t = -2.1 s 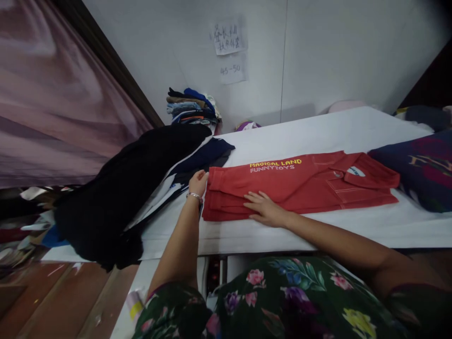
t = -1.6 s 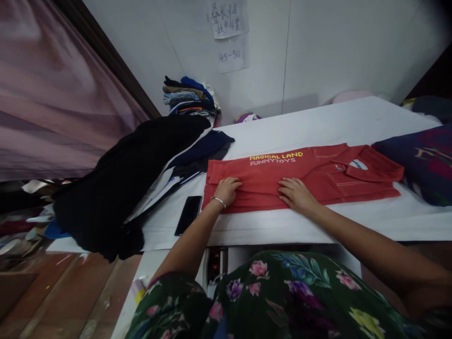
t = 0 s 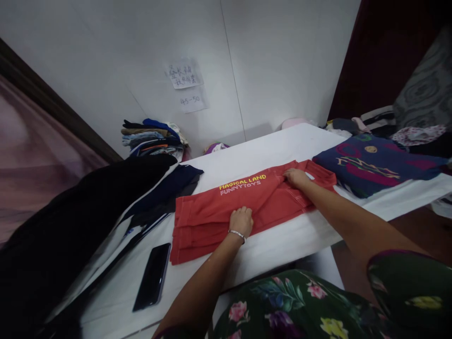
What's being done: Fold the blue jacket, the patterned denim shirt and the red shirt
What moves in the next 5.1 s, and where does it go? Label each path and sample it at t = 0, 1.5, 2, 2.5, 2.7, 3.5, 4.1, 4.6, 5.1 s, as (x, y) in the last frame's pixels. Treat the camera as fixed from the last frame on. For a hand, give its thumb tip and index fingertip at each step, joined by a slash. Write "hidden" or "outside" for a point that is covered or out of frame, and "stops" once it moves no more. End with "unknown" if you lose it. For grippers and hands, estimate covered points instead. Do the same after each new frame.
left hand: (250, 217)/(251, 216) (265, 209)/(260, 195) (244, 190)/(243, 185) (239, 191)/(233, 187) (239, 191)/(233, 187) (240, 191)/(233, 187) (212, 204)/(207, 201) (188, 206)/(178, 213) (190, 209)/(185, 207)
right hand: (287, 177)/(282, 178) (291, 168)/(287, 168) (290, 168)/(286, 168) (284, 165)/(282, 164) (273, 168)/(271, 163) (270, 172)/(271, 166) (256, 196)/(254, 187) stops

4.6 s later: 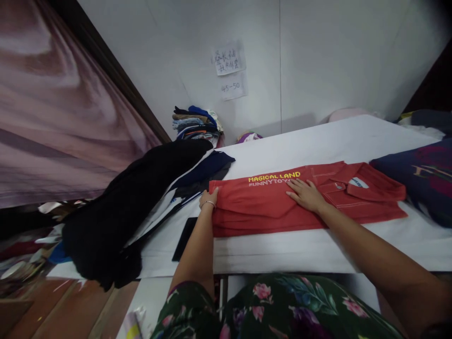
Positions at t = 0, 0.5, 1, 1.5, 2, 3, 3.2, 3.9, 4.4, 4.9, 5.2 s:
red polo shirt with yellow lettering: (292, 200) (291, 200) (283, 196) (282, 194) (282, 194) (281, 196) (281, 197) (281, 197) (285, 198) stops
left hand: (218, 188)/(209, 192) (220, 191)/(215, 189) (215, 189)/(207, 186) (255, 213)/(256, 204) (258, 216)/(261, 215) (252, 215)/(259, 208) (252, 216)/(259, 208) (262, 219)/(259, 207) (250, 221)/(251, 213) (214, 207)/(217, 202) (217, 202)/(222, 198)
right hand: (287, 192)/(286, 183) (286, 192)/(285, 183) (284, 201)/(281, 188) (323, 200)/(313, 190) (373, 212)/(362, 202) (388, 215)/(377, 211) (380, 214)/(368, 204) (285, 203)/(285, 187) (284, 203)/(283, 189) stops

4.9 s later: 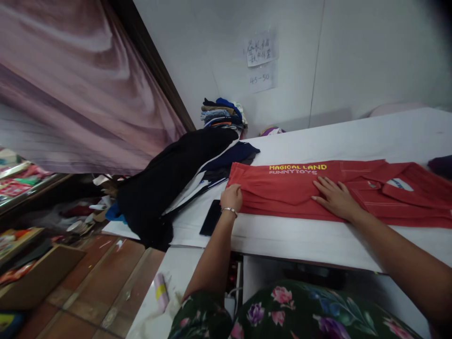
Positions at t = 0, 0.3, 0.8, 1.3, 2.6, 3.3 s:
red polo shirt with yellow lettering: (316, 191) (314, 191) (311, 188) (309, 189) (307, 192) (310, 188)
left hand: (239, 190)/(241, 186) (241, 187)/(245, 185) (267, 177)/(262, 172) (267, 180)/(262, 175) unknown
right hand: (312, 197)/(311, 182) (311, 196)/(310, 181) (310, 195)/(309, 180) (382, 163)/(374, 159) (395, 157)/(391, 157) (374, 187)/(369, 179)

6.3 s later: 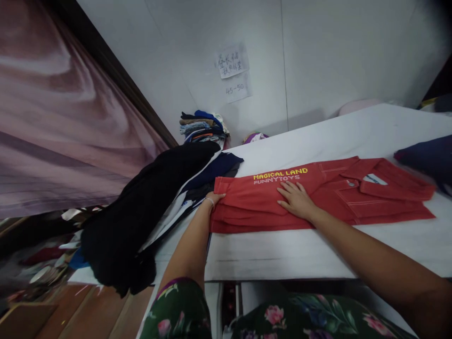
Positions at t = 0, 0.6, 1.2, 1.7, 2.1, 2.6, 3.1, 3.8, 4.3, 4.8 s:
left hand: (225, 194)/(221, 192) (242, 184)/(238, 180) (253, 189)/(248, 183) stops
right hand: (278, 200)/(276, 189) (278, 201)/(276, 190) (277, 200)/(276, 188) (315, 183)/(318, 175) (308, 175)/(313, 168) (298, 179)/(301, 173) (323, 211)/(319, 197) (396, 209)/(380, 201) (417, 206)/(408, 204) (344, 215)/(335, 200)

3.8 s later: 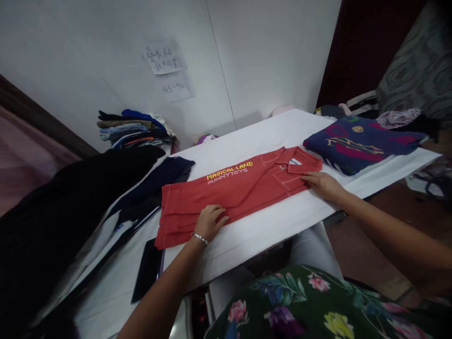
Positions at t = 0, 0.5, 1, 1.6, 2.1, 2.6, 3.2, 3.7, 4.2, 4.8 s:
left hand: (227, 217)/(227, 212) (223, 216)/(224, 216) (219, 219)/(224, 217) (200, 225)/(201, 229) (168, 209)/(165, 215) unknown
right hand: (308, 181)/(300, 178) (317, 176)/(314, 176) (281, 194)/(274, 184) (247, 198)/(240, 185) (231, 209)/(227, 199) (231, 209)/(226, 199) (231, 207)/(226, 199) (237, 196)/(234, 187) (258, 170)/(258, 166) (285, 150)/(288, 152)

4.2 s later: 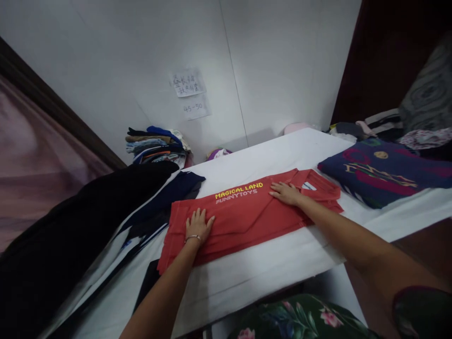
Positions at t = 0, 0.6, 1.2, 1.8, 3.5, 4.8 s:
red polo shirt with yellow lettering: (258, 210) (258, 209) (258, 209) (258, 210) (262, 212) (287, 198)
left hand: (212, 217)/(204, 210) (211, 217)/(204, 210) (210, 218)/(204, 210) (211, 217)/(204, 211) (184, 219)/(178, 223) (293, 163)/(292, 171)
right hand: (269, 192)/(269, 186) (299, 171)/(302, 173) (287, 168)/(286, 165) (306, 164)/(304, 165) (240, 232)/(234, 221) unknown

